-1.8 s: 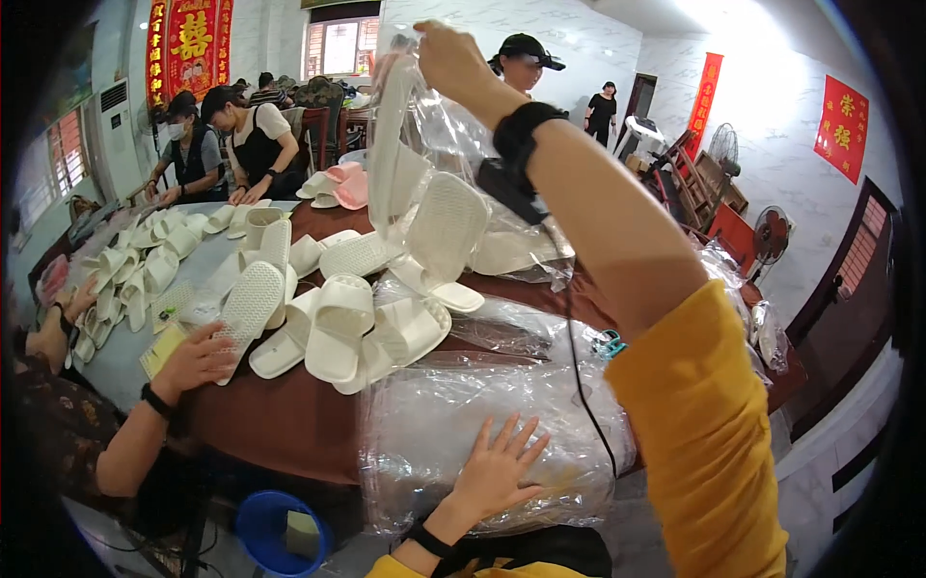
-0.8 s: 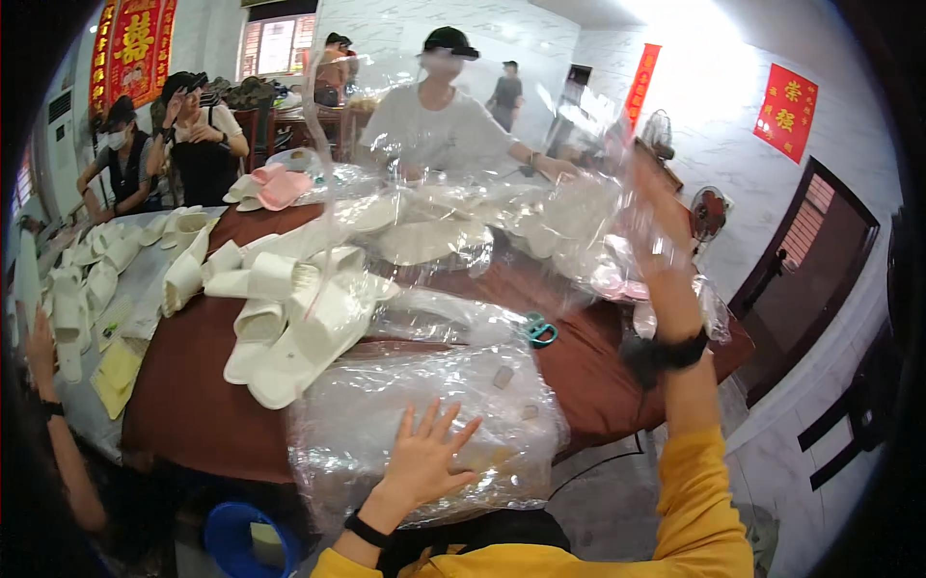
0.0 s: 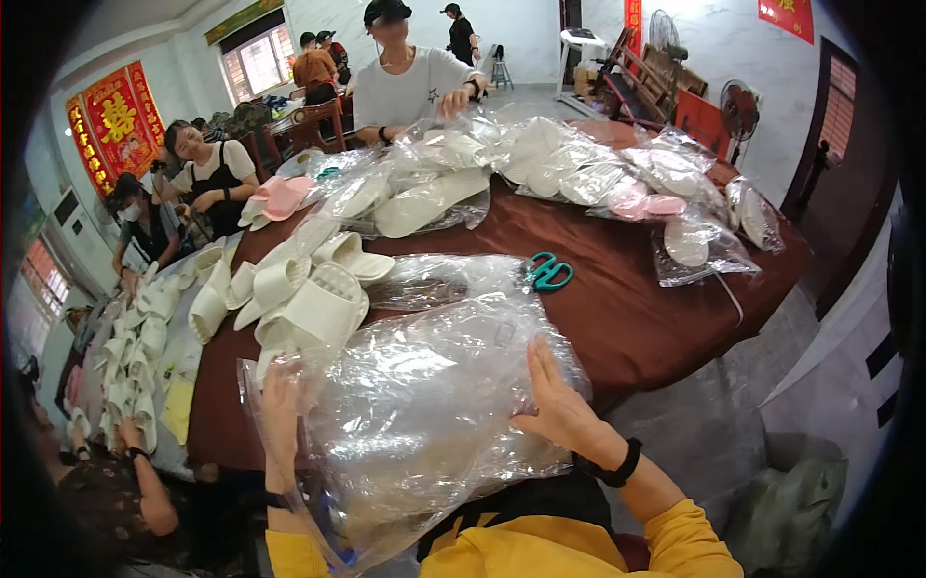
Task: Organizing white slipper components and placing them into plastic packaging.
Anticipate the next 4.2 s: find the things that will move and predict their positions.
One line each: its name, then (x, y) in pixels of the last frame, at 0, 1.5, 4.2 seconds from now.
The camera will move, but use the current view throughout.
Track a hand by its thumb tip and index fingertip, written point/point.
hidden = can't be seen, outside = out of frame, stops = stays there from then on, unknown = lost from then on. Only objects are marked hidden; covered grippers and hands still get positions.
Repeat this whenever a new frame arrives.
clear plastic bag: (405, 419) (461, 383) hidden
left hand: (296, 380)/(288, 356) (471, 442)/(457, 387) (494, 432)/(485, 380)
right hand: (519, 417)/(539, 345) (680, 289)/(693, 268) (489, 255)/(480, 229)

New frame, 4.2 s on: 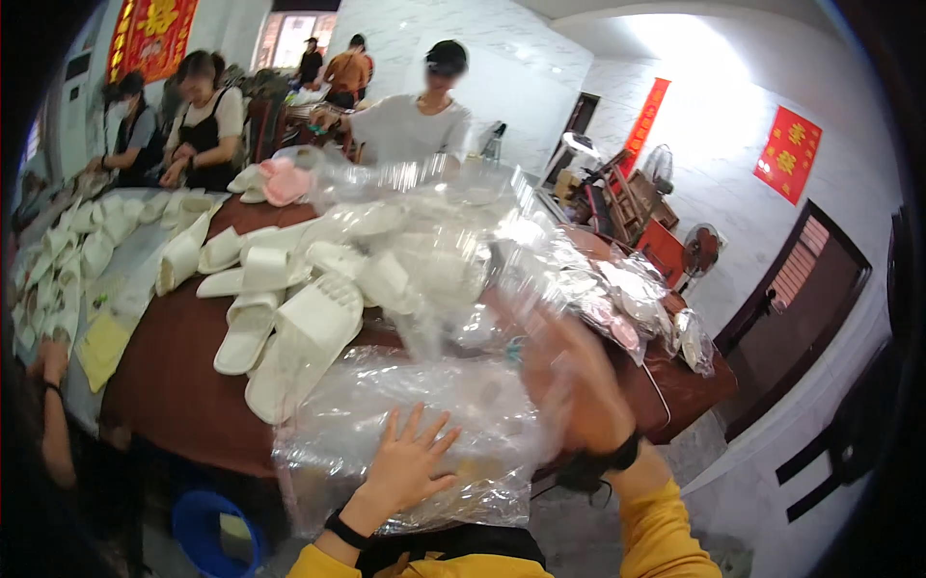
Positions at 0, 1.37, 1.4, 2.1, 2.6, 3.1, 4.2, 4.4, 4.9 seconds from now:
stack of clear plastic bags: (412, 441) (412, 441) (412, 441) (412, 441) (426, 445) (471, 510) (608, 400) (606, 395) (604, 392)
clear plastic bag: (449, 260) (410, 435) (410, 436) (424, 437) hidden hidden hidden hidden hidden
left hand: (457, 478)/(459, 428) (389, 537)/(425, 485) (369, 524)/(400, 475) (415, 489)/(426, 434) (418, 487)/(428, 429) (414, 462)/(450, 356) (549, 391)/(560, 384) (567, 391)/(574, 380) (345, 361)/(343, 332)
right hand: (551, 322)/(530, 296) (486, 451)/(502, 406) (489, 449)/(505, 405) (505, 434)/(545, 391) (503, 428)/(498, 407) (595, 482)/(596, 456) (706, 299)/(705, 265) (606, 408)/(608, 365) (616, 385)/(610, 367)

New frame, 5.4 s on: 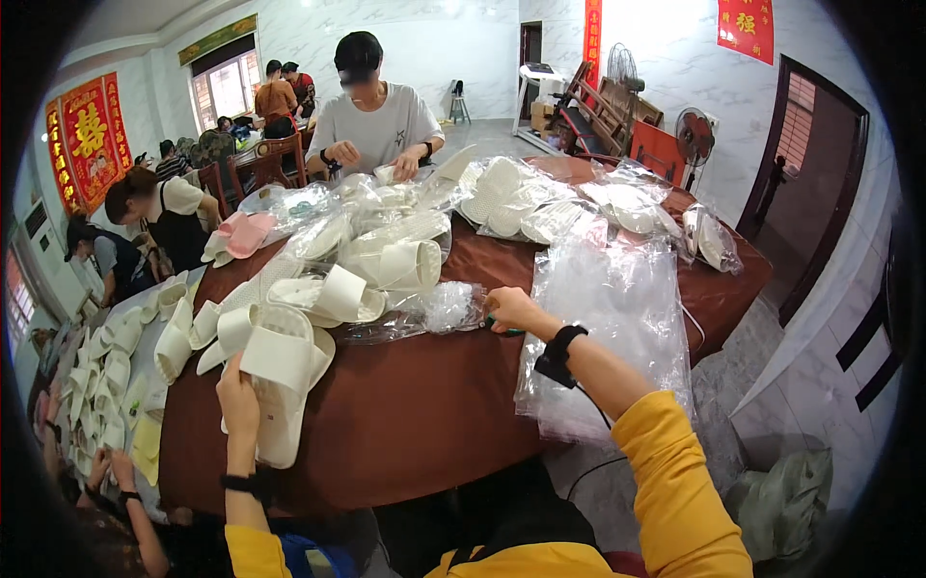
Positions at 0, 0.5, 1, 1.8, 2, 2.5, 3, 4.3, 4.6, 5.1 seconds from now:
teal-handled scissors: (501, 321) (497, 320) (504, 317) (520, 327) (486, 492) (444, 462) (529, 299) (523, 310) stops
white slipper: (279, 379) (442, 413) stops
white slipper: (311, 358) (330, 423) (342, 415) (365, 424) (371, 424) (372, 423) (375, 437) stops
thin white string: hidden (378, 412) (388, 425) (394, 424) (390, 430) (391, 439) (322, 493) hidden hidden hidden
left hand: (247, 368)/(251, 351) (414, 412)/(406, 391) (364, 441)/(364, 431) (395, 455)/(393, 452) (380, 453)/(378, 450) (380, 455)/(377, 452) (315, 533)/(319, 536) outside outside (272, 537)/(272, 525)
right hand: (489, 319)/(485, 309) (494, 286)/(503, 292) (520, 312)/(510, 305) (528, 347)/(535, 329) (488, 501)/(482, 499) (431, 457)/(453, 481) (523, 308)/(538, 293) (524, 310)/(518, 285) (516, 321)/(512, 308) (549, 272)/(544, 281)

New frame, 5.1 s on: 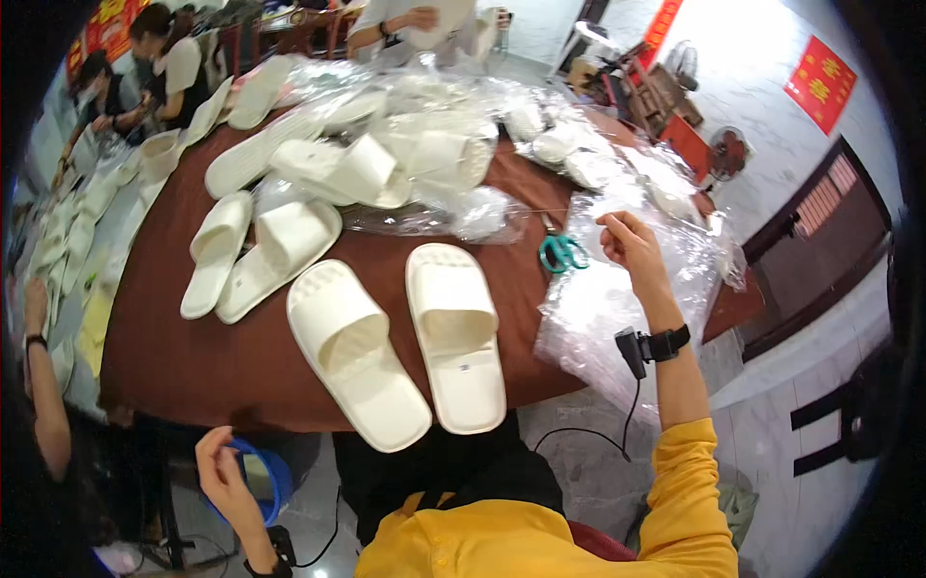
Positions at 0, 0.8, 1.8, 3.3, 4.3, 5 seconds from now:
white slipper: (354, 351) (354, 351) (354, 351) (390, 335) (395, 336) (405, 357)
thin white string: hidden (494, 397) (449, 445) (444, 275) (412, 273) (411, 254)
left hand: (229, 449)/(231, 434) (462, 423)/(469, 393) (418, 456)/(417, 449) (431, 347)/(417, 347) (435, 338)/(427, 321) (406, 257)/(411, 243)
right hand: (610, 219)/(600, 225) (543, 425)/(538, 405) (495, 364)/(491, 353) (450, 247)/(453, 244) (409, 255)/(411, 254) (415, 247)/(414, 243)

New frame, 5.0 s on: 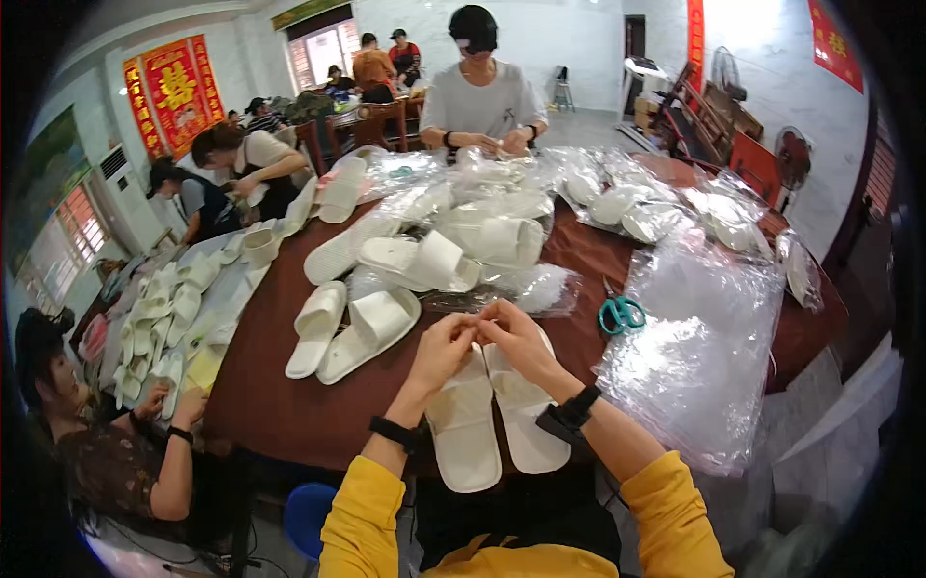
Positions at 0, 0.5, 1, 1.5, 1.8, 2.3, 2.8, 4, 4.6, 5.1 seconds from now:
white slipper: (528, 405) (528, 405) (528, 405) (528, 405) (528, 405) (528, 405) (528, 405) (487, 411) (278, 348) (274, 353)
white slipper: (462, 416) (462, 416) (462, 416) (462, 416) (462, 416) (462, 416) (462, 416) (419, 397) (232, 353) (230, 357)
white slipper: (499, 240) (499, 240) (499, 240) (499, 240) (499, 240) (499, 240) (499, 240) (499, 240) (486, 234) (403, 218)
thin white string: (476, 329) (484, 317) (480, 320) (479, 323) (480, 323) (477, 324) (477, 329) (438, 326) hidden hidden
left hand: (472, 332)/(476, 319) (472, 326)/(481, 314) (473, 322)/(477, 324) (474, 326)/(477, 326) (473, 326)/(477, 325) (471, 328)/(476, 326) (472, 329)/(477, 330) (462, 430)/(449, 406) (300, 401)/(297, 378) (472, 384)/(425, 321)
right hand: (477, 323)/(477, 319) (491, 310)/(479, 290) (491, 310)/(483, 303) (486, 313)/(480, 311) (487, 313)/(481, 309) (485, 315)/(479, 312) (484, 323)/(483, 319) (492, 285)/(491, 278) (522, 236)/(519, 232) (497, 194)/(474, 178)

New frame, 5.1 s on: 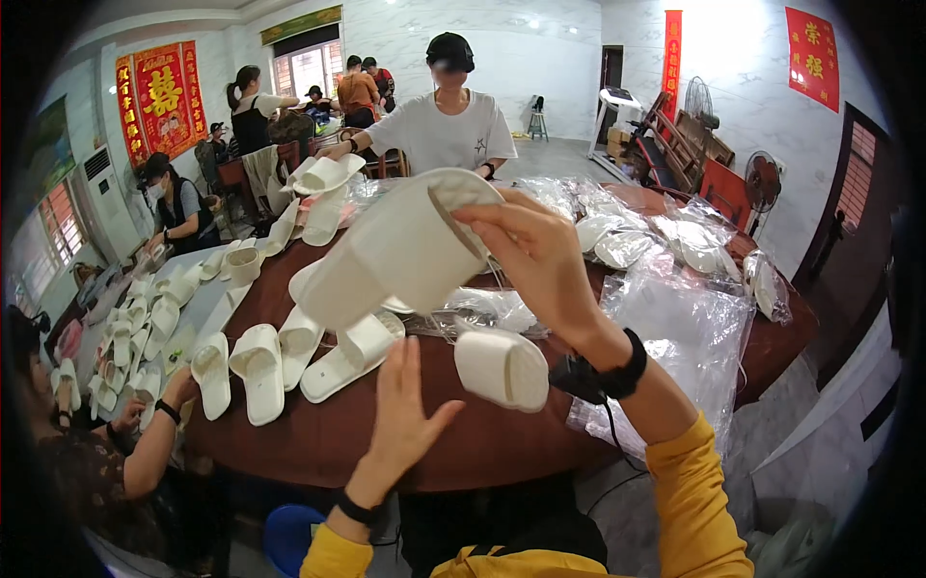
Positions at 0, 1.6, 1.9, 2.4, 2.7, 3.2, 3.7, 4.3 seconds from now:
white slipper: (398, 246) (412, 406) (434, 407) (434, 407) (433, 408) (434, 414) stops
white slipper: (501, 368) (469, 425) (495, 417) stops
thin white string: hidden hidden hidden (540, 310) (579, 288) (538, 404) (535, 471) (490, 516)
left hand: (455, 403)/(410, 344) (441, 474)/(428, 438) (470, 486)/(464, 445) (474, 484)/(467, 451) (473, 485)/(466, 451) (458, 485)/(444, 454) (440, 495)/(432, 482) (450, 540)/(451, 533)
right hand: (485, 227)/(465, 212) (498, 431)/(456, 394) (558, 301)/(549, 303) (540, 306)/(548, 305) (613, 269)/(607, 271) (530, 455)/(531, 449) (625, 432)/(613, 432) (505, 451)/(496, 443)

